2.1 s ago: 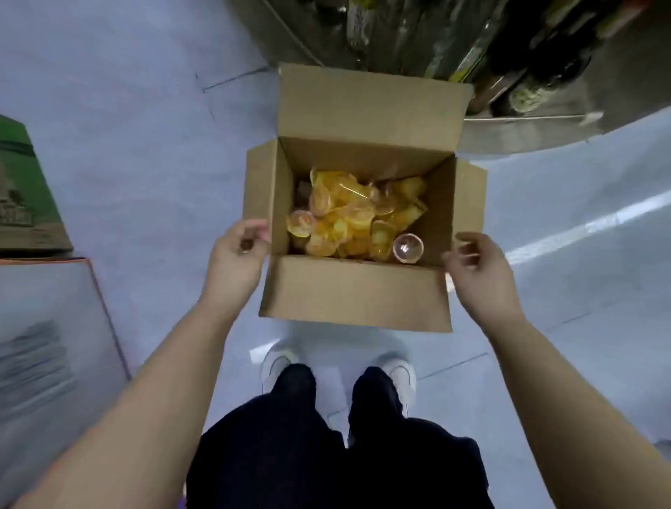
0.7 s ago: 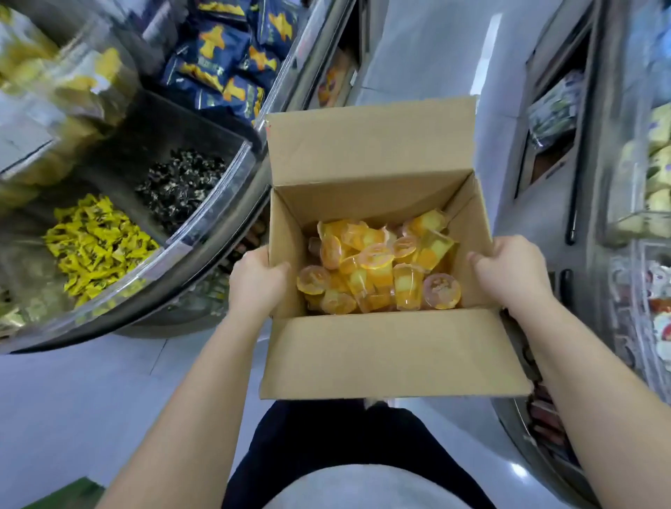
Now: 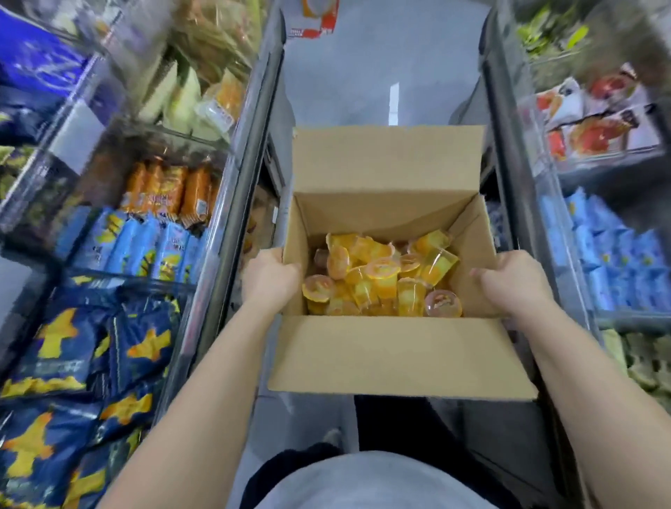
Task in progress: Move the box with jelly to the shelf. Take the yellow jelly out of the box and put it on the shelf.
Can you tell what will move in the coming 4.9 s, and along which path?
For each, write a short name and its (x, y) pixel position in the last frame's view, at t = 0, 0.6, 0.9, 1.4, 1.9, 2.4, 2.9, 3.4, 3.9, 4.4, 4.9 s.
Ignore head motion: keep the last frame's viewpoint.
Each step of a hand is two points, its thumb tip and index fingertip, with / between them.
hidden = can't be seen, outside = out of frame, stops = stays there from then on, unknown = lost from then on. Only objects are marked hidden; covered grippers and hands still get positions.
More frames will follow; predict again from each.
open cardboard box: (388, 262) (387, 69) (386, 1) outside outside outside outside (265, 5) (270, 77) (273, 85) (273, 85)
yellow jelly cup: (442, 305) (428, 61) outside outside outside outside outside outside (255, 29) (255, 35) (250, 2)
left hand: (293, 265)/(296, 271) (331, 46)/(330, 53) outside outside outside outside outside outside (290, 28)/(289, 28) (267, 36)/(274, 47) (262, 1)/(264, 2)
right hand: (476, 272)/(486, 282) (450, 48)/(455, 44) outside outside outside outside outside outside (247, 42)/(247, 43) (263, 41)/(260, 45) (257, 4)/(254, 9)

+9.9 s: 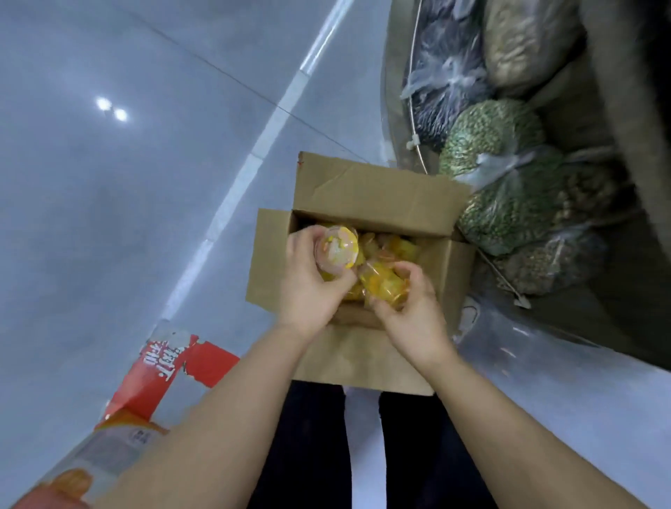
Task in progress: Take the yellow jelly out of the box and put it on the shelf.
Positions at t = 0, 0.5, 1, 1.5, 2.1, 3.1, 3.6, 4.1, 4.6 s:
yellow jelly cup: hidden hidden hidden hidden hidden hidden hidden (343, 262) (386, 211)
yellow jelly cup: hidden hidden hidden hidden hidden hidden (382, 264) (377, 262) (575, 243)

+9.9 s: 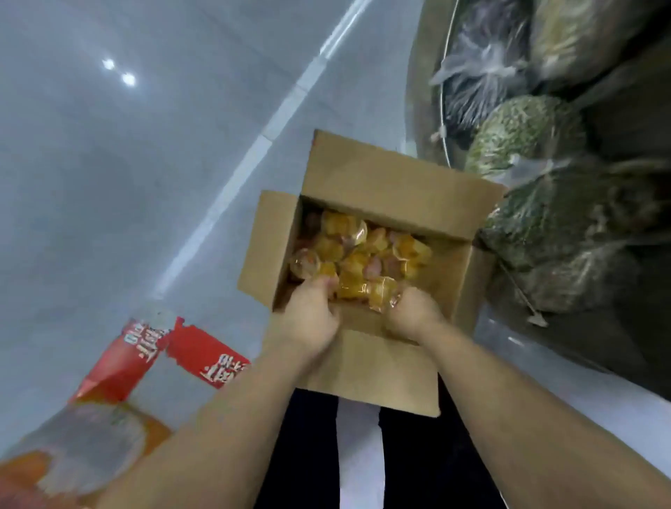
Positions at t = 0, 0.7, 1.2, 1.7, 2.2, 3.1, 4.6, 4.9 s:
left hand: (330, 306)/(331, 284) (352, 269)/(317, 235) unknown
right hand: (384, 304)/(387, 305) (378, 299)/(396, 259) unknown

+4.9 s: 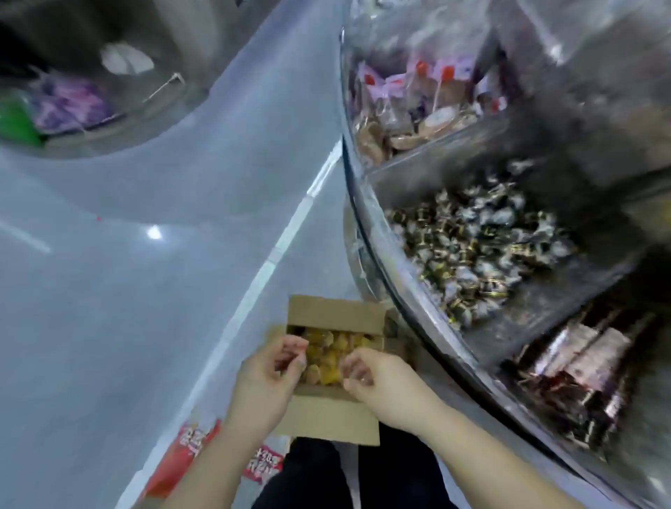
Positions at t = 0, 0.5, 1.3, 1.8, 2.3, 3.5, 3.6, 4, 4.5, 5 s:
yellow jelly cup: hidden hidden (281, 340) hidden outside outside outside outside outside outside
yellow jelly cup: hidden hidden (328, 354) hidden outside outside outside outside outside outside
left hand: (301, 360)/(311, 352) (303, 364)/(299, 347) (295, 355)/(292, 316) unknown
right hand: (342, 378)/(341, 363) (339, 357)/(348, 342) (309, 376)/(325, 342) unknown

